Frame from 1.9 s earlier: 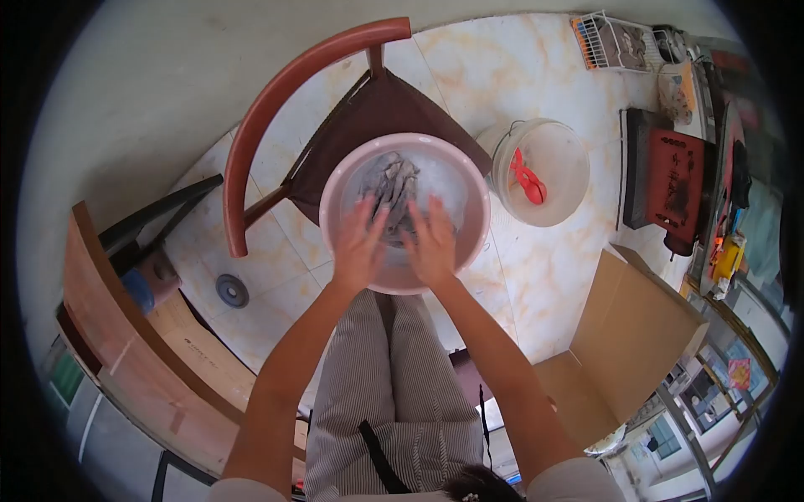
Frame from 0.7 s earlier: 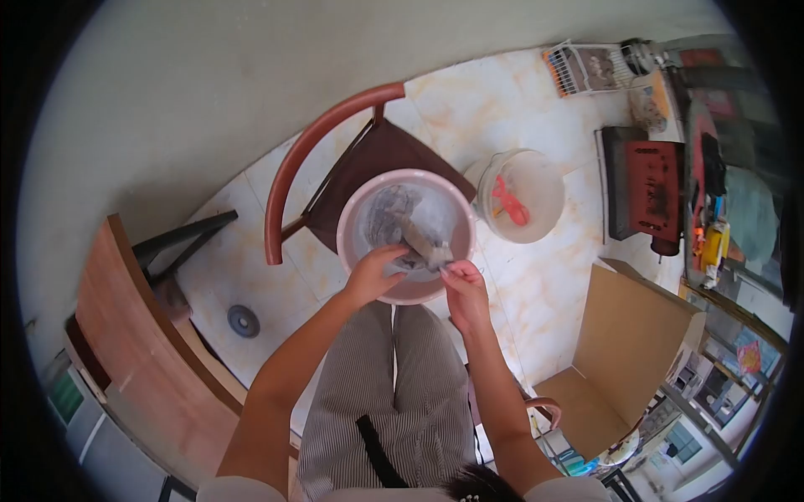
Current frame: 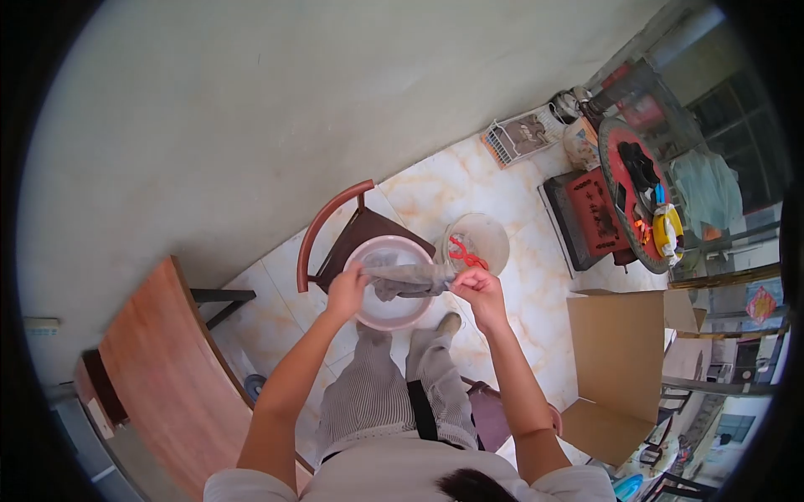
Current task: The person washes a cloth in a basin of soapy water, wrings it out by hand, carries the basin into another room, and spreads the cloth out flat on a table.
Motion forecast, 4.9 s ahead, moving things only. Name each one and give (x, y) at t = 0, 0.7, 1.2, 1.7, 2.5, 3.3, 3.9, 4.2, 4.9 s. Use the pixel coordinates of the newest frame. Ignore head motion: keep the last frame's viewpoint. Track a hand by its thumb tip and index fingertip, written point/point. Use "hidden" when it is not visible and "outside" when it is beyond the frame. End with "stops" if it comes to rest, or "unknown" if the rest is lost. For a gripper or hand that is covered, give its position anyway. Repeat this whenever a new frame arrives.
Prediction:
grey cloth: (402, 279) (417, 293) (408, 304) (366, 262) (386, 291) (411, 274) (417, 277) (412, 267) (403, 290)
left hand: (364, 278)/(360, 270) (414, 305)/(405, 248) (407, 305)/(414, 280) (342, 281)/(332, 251) (342, 308)/(340, 293) (383, 245)/(383, 237) (403, 314)/(413, 248) (411, 318)/(419, 265) (404, 311)/(417, 278)
right hand: (455, 287)/(457, 283) (439, 288)/(443, 278) (404, 327)/(424, 274) (386, 290)/(390, 285) (416, 292)/(419, 256) (448, 324)/(459, 286) (410, 290)/(424, 265) (406, 283)/(419, 257) (432, 284)/(407, 265)

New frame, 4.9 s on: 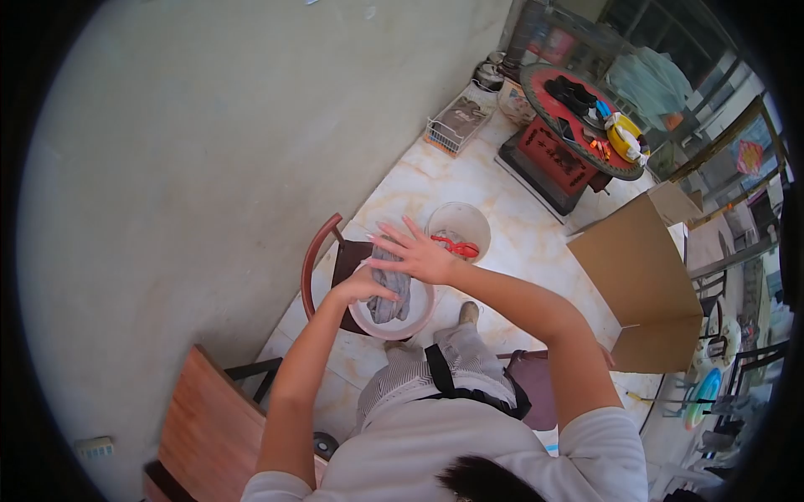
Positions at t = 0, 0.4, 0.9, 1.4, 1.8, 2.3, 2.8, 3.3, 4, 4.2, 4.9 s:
grey cloth: (389, 284) (388, 285) (389, 280) (387, 259) (390, 259) (396, 268) (392, 262) (391, 259) (392, 259) (393, 267) (402, 270)
left hand: (395, 299)/(397, 269) (398, 301)/(394, 259) (378, 283)/(385, 270) (385, 273)/(369, 235) (363, 250)/(375, 245) (375, 258)/(374, 253) (371, 243)/(371, 237) (370, 237)/(364, 229) (378, 235)/(376, 230) (380, 240)/(379, 235) (391, 260)/(377, 259)
right hand: (404, 265)/(374, 255) (398, 269)/(391, 256) (399, 297)/(401, 287) (403, 274)/(407, 257) (417, 273)/(416, 256) (411, 277)/(407, 283) (398, 269)/(397, 273) (404, 282)/(399, 271) (418, 282)/(393, 285) (420, 287)/(398, 293) (413, 268)/(389, 254)

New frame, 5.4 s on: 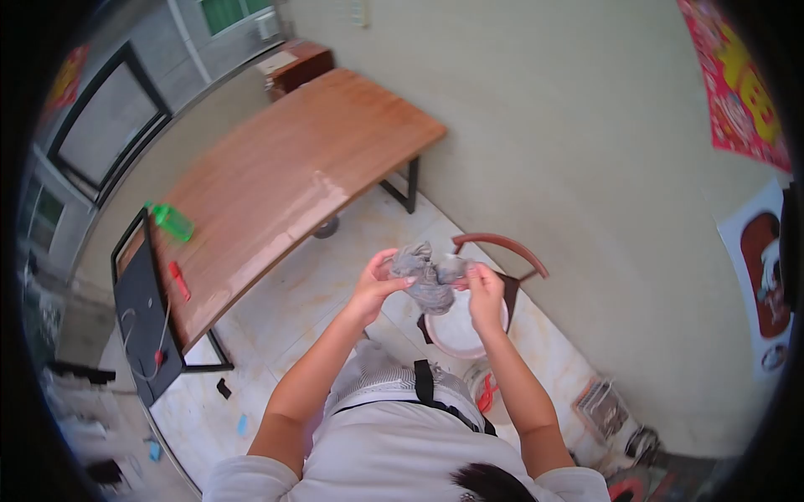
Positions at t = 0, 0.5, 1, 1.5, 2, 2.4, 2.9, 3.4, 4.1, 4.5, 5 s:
grey cloth: (427, 276) (276, 210) (189, 159) (187, 88) (180, 82) (217, 159) (242, 194) (242, 239) (215, 192) (207, 171) (211, 182)
left hand: (409, 280)/(402, 254) (263, 261)/(241, 245) (188, 192)/(211, 165) (186, 82)/(188, 79) (163, 110)/(154, 109) (212, 194)/(208, 188) (238, 192)/(227, 186) (244, 249)/(234, 243) (212, 190)/(204, 185) (200, 165)/(192, 163) (207, 179)/(200, 175)
right hand: (469, 266)/(462, 267) (249, 143)/(253, 162) (178, 76)/(175, 96) (184, 7)/(185, 15) (203, 32)/(208, 37) (236, 138)/(242, 143) (244, 187)/(243, 172) (248, 245)/(248, 233) (216, 186)/(217, 176) (204, 161)/(205, 153) (211, 175)/(212, 165)

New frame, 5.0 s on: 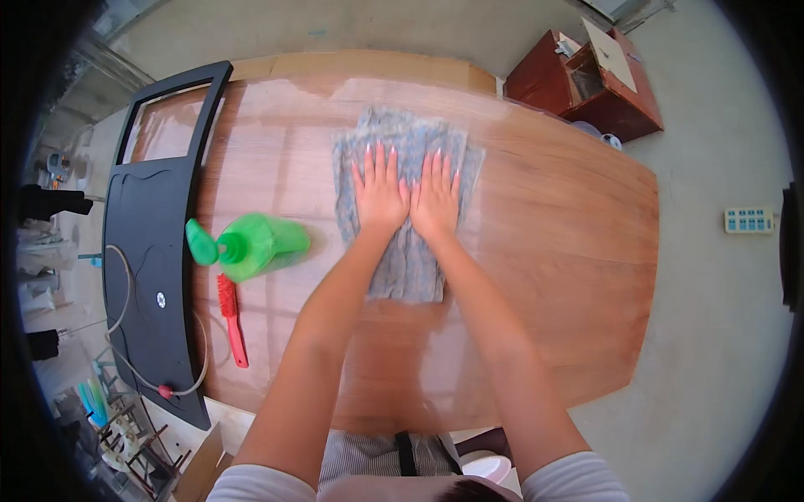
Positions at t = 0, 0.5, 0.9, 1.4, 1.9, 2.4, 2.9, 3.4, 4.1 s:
grey cloth: (406, 203) (406, 377) (427, 411) (482, 391) (521, 252) (518, 162) (532, 249) (541, 376) (573, 348)
right hand: (416, 183)/(433, 157) (414, 373)/(428, 349) (443, 417)/(454, 398) (493, 403)/(509, 383) (534, 234)/(550, 213) (533, 136)/(544, 121) (544, 240)/(557, 217) (548, 383)/(560, 363) (581, 343)/(592, 323)

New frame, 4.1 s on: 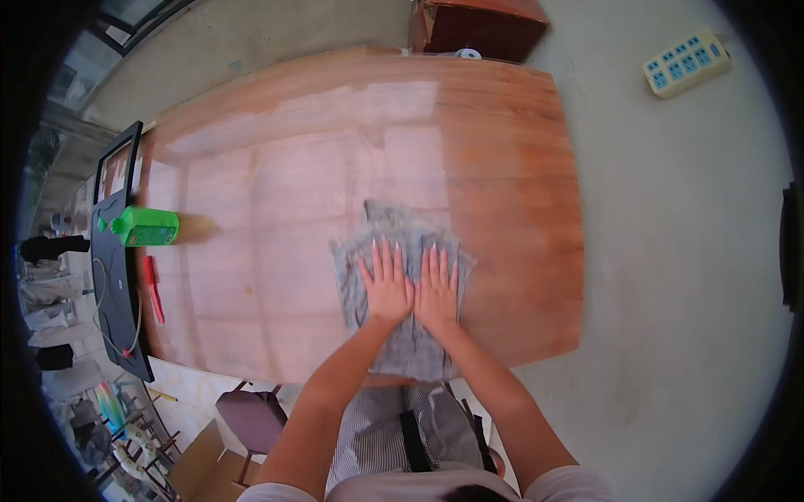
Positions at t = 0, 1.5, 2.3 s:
grey cloth: (402, 289) (432, 205) (513, 303)
left hand: (409, 282)/(395, 249) (439, 212)/(423, 184) (520, 303)/(506, 277)
right hand: (417, 283)/(428, 255) (448, 211)/(461, 184) (529, 304)/(540, 278)

